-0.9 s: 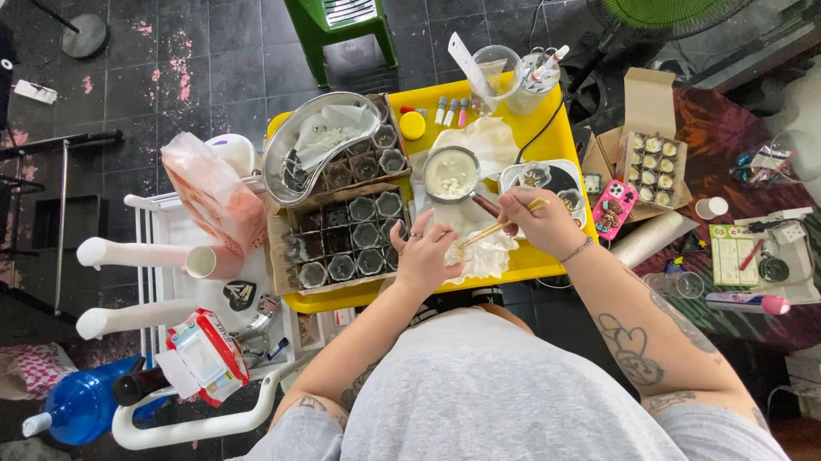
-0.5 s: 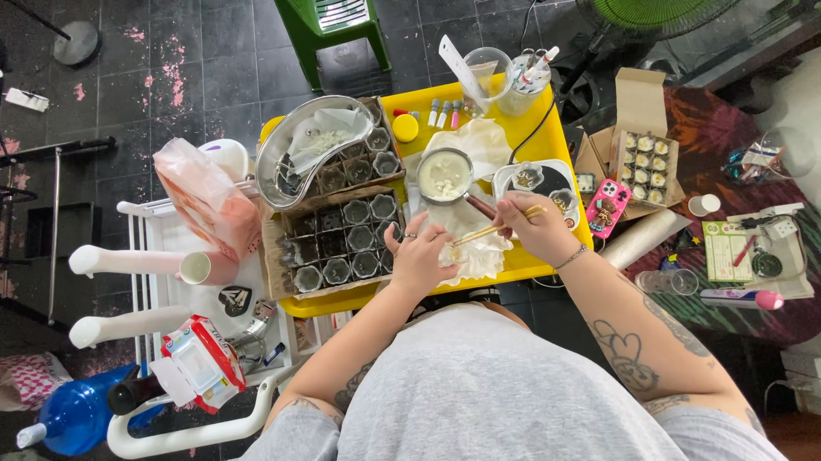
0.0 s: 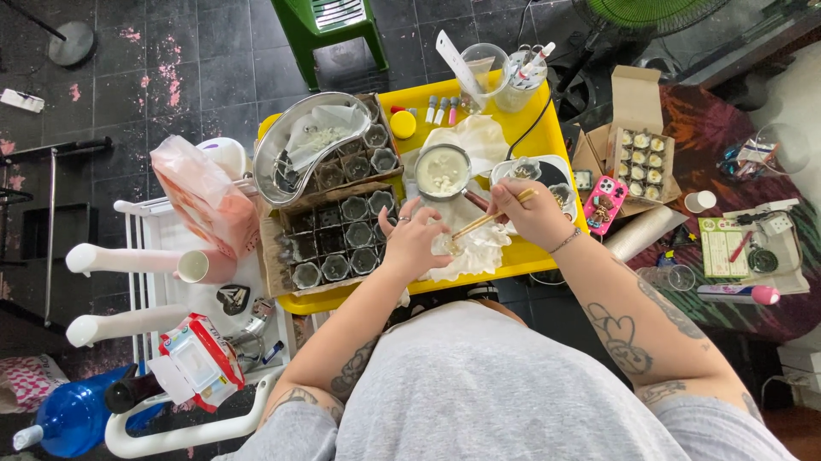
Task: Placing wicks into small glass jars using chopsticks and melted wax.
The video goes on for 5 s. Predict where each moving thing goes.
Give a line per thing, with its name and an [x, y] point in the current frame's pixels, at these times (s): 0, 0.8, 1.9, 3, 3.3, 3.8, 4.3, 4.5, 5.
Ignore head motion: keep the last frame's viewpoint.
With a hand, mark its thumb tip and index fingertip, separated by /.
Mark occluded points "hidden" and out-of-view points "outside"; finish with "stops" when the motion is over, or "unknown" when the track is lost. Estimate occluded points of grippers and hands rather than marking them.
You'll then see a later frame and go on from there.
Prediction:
wooden chopsticks: [493, 215] [498, 214] [506, 251] [539, 256] [553, 245] [566, 203] [532, 239] [524, 237] [561, 203]
small glass jar: [444, 245] [449, 242] [443, 253] [457, 237] [458, 230] [459, 223] [458, 208] [457, 210] [475, 232]
left hand: [449, 265]/[445, 239] [453, 262]/[450, 235] [449, 267]/[444, 242] [458, 250]/[450, 231] [464, 243]/[453, 225] [466, 231]/[449, 213] [459, 222]/[445, 206] [457, 220]/[441, 206] [475, 254]/[465, 218]
right hand: [494, 189]/[493, 213] [504, 182]/[501, 208] [525, 227]/[513, 246] [568, 248]/[547, 256] [590, 240]/[574, 254] [629, 160]/[607, 187] [553, 250]/[554, 250] [538, 249]/[545, 250] [571, 171]/[571, 195]

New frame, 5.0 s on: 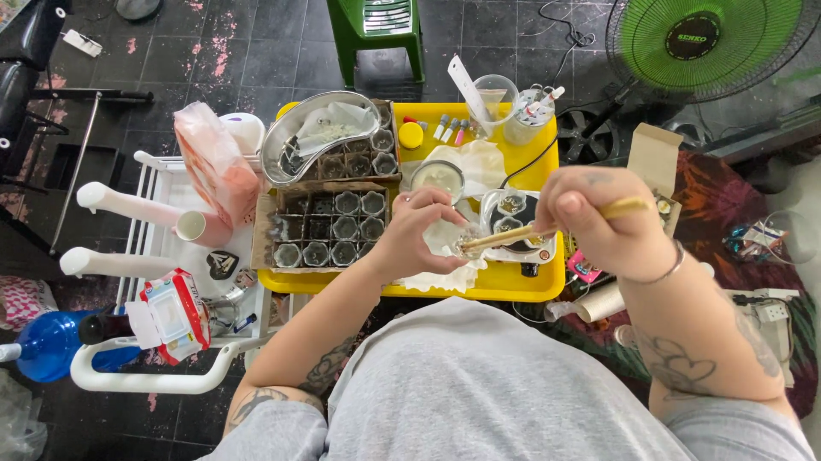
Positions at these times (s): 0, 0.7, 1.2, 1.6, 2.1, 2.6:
wooden chopsticks: [545, 229] [521, 207] [517, 209] [518, 216] [538, 203] [523, 219]
small glass jar: [464, 245] [465, 264] stops
left hand: [460, 266]/[457, 229] [453, 287]/[460, 255] [450, 290]/[459, 259] [451, 283]/[461, 253] stops
right hand: [559, 199]/[558, 224] [516, 160]/[519, 198] [516, 163]/[516, 196] [506, 175]/[515, 210] [548, 156]/[547, 192] [527, 187]/[530, 213]

